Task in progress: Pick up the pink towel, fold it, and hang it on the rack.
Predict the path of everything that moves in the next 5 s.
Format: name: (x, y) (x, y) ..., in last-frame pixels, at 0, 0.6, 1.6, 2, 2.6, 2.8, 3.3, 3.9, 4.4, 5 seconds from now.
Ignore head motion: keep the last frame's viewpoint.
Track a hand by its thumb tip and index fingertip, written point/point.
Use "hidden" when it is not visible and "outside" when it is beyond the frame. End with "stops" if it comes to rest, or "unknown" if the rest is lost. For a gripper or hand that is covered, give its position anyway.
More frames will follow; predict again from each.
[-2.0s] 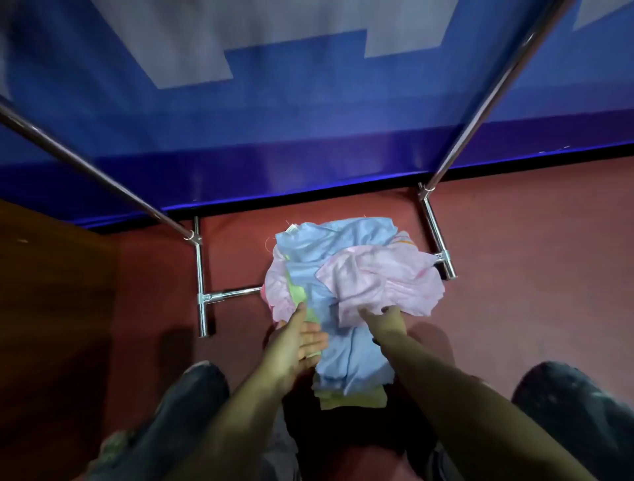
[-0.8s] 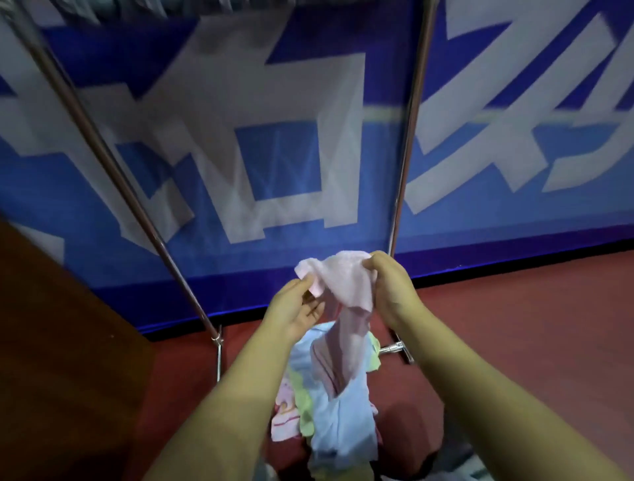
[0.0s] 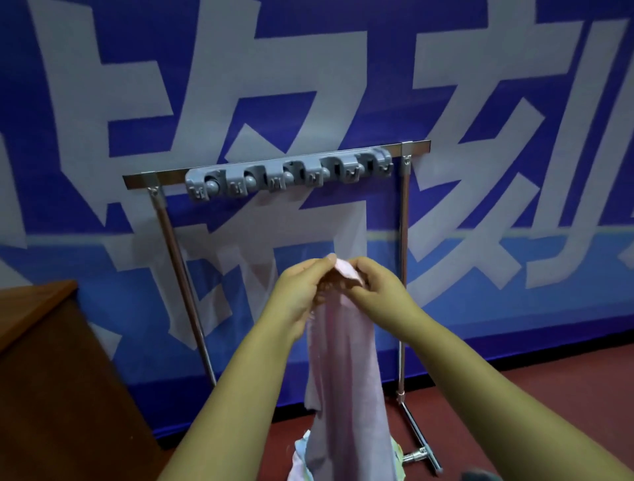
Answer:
pink striped towel: (345, 382) (352, 339) (339, 344) (347, 363) (350, 371) (349, 371) (346, 365) (353, 349) (350, 350) (341, 343)
left hand: (335, 258)/(346, 266) (330, 322)/(320, 312) (225, 268)/(232, 271) (277, 274)/(281, 274) (337, 277)/(336, 278) (332, 278)/(334, 278) (321, 288)/(322, 269) (311, 325)/(309, 282) (284, 284)/(284, 280) (264, 263)/(264, 253)
right hand: (337, 279)/(336, 274) (357, 222)/(349, 227) (438, 231)/(436, 235) (387, 257)/(375, 273) (342, 268)/(327, 269) (337, 269)/(319, 268) (340, 273)/(328, 273) (371, 250)/(356, 251) (382, 245)/(372, 239) (396, 246)/(410, 240)

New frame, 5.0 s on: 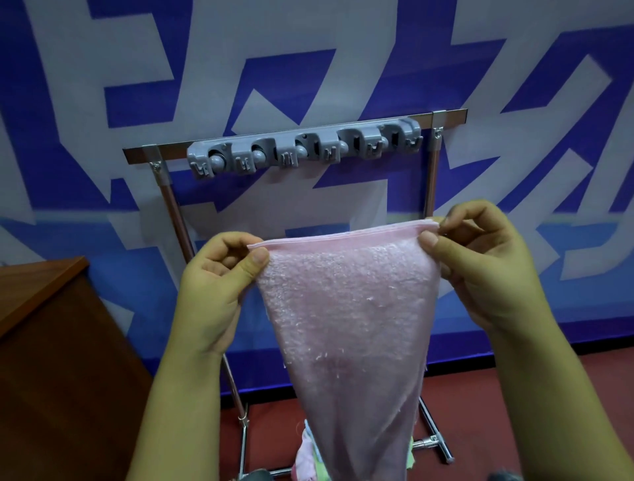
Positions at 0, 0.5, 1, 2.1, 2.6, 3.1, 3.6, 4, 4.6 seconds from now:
pink striped towel: (355, 352) (344, 362) (350, 367) (360, 370) (365, 365) (372, 365) (349, 360) (345, 351) (353, 345)
left hand: (266, 256)/(266, 244) (266, 256)/(264, 253) (332, 261)/(331, 256) (340, 274)/(360, 264) (330, 298)/(330, 283) (329, 273)/(320, 271) (342, 265)/(320, 254) (311, 226)/(309, 206) (352, 226)/(338, 199)
right hand: (428, 241)/(447, 233) (403, 250)/(398, 237) (365, 257)/(361, 242) (361, 265)/(382, 272) (371, 263)/(402, 269) (387, 252)/(419, 263) (386, 252)/(411, 256) (364, 239)/(393, 244) (368, 307)/(366, 277)

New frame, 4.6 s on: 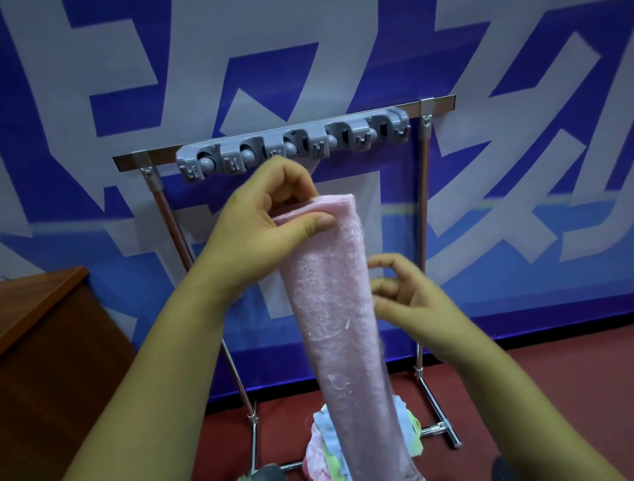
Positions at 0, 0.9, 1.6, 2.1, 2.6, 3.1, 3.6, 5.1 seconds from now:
pink striped towel: (345, 337) (335, 315) (325, 310) (318, 300) (317, 306) (322, 348) (342, 366) (328, 357)
left hand: (336, 219)/(320, 193) (302, 180)/(286, 158) (303, 163)/(286, 142) (279, 146)/(259, 126) (280, 141)/(261, 124) (282, 242)/(276, 233) (296, 296)/(307, 286) (300, 278)/(296, 238)
right hand: (359, 299)/(357, 269) (346, 293)/(356, 263) (353, 318)/(333, 316) (340, 316)/(350, 326) (348, 347)/(316, 353) (355, 305)/(319, 308) (345, 307)/(334, 283) (342, 297)/(334, 236)

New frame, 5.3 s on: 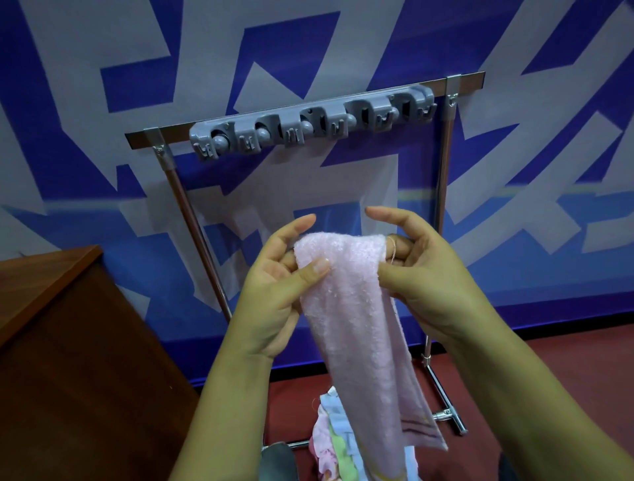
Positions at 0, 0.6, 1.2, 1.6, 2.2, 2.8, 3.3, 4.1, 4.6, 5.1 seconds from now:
pink striped towel: (359, 342) (344, 335) (350, 309) (334, 320) (331, 322) (313, 307) (341, 323) (312, 292) (220, 234) (194, 185)
left hand: (328, 266)/(320, 218) (319, 249)/(316, 211) (316, 227)/(293, 178) (312, 233)/(290, 184) (294, 245)/(281, 194) (306, 287)/(261, 210) (311, 193)/(299, 150) (303, 192)/(300, 153) (195, 149)/(191, 125) (233, 165)/(160, 150)
right hand: (366, 273)/(363, 216) (362, 263)/(382, 255) (358, 235)/(374, 158) (342, 242)/(351, 174) (322, 257)/(311, 192) (328, 213)/(333, 151) (358, 233)/(364, 159) (331, 232)/(320, 208) (206, 157)/(203, 159) (143, 41)/(154, 104)

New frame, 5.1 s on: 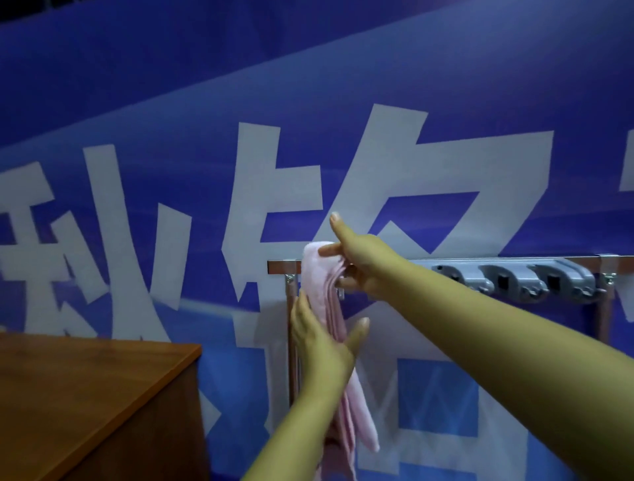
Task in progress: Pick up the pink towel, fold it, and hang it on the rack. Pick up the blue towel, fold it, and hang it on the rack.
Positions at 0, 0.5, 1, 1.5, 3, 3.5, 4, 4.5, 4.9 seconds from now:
pink striped towel: (332, 332) (334, 285) (338, 310) (341, 326) hidden hidden hidden (342, 344) (342, 344)
left hand: (373, 319)/(305, 289) (307, 300)/(326, 272) (307, 291)/(333, 271) (327, 331)/(331, 278) outside outside outside outside outside
right hand: (330, 214)/(317, 256) (391, 249)/(383, 231) (391, 341)/(380, 325) (360, 372)/(353, 342) outside outside outside (544, 473)/outside outside

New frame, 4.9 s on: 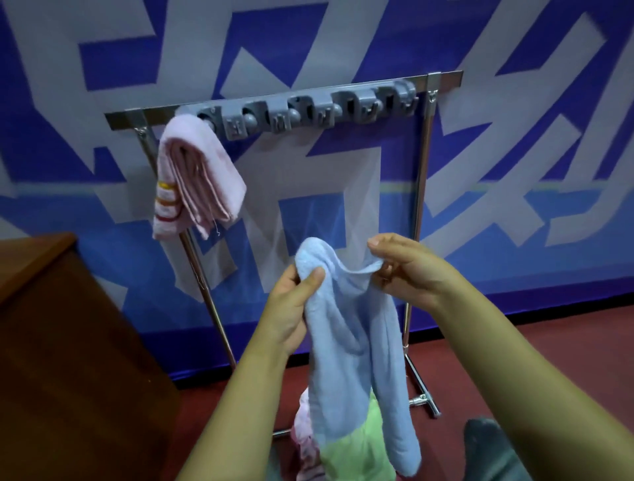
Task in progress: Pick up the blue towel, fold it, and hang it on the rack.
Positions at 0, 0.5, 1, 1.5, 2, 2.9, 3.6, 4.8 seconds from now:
light blue towel: (352, 347) (332, 349) (334, 337) (376, 316) (357, 315) (364, 350) (358, 354) (367, 316)
left hand: (325, 272)/(329, 260) (357, 248)/(350, 252) (322, 281)/(307, 267) (247, 292)/(246, 289) (231, 251)/(233, 251) (343, 246)/(338, 236) (348, 256)/(347, 230) (298, 266)/(291, 256)
right hand: (365, 243)/(375, 245) (360, 232)/(358, 239) (365, 207)/(359, 214) (436, 179)/(424, 179) (468, 187)/(462, 182) (355, 235)/(350, 237) (345, 241)/(340, 233) (420, 194)/(416, 188)

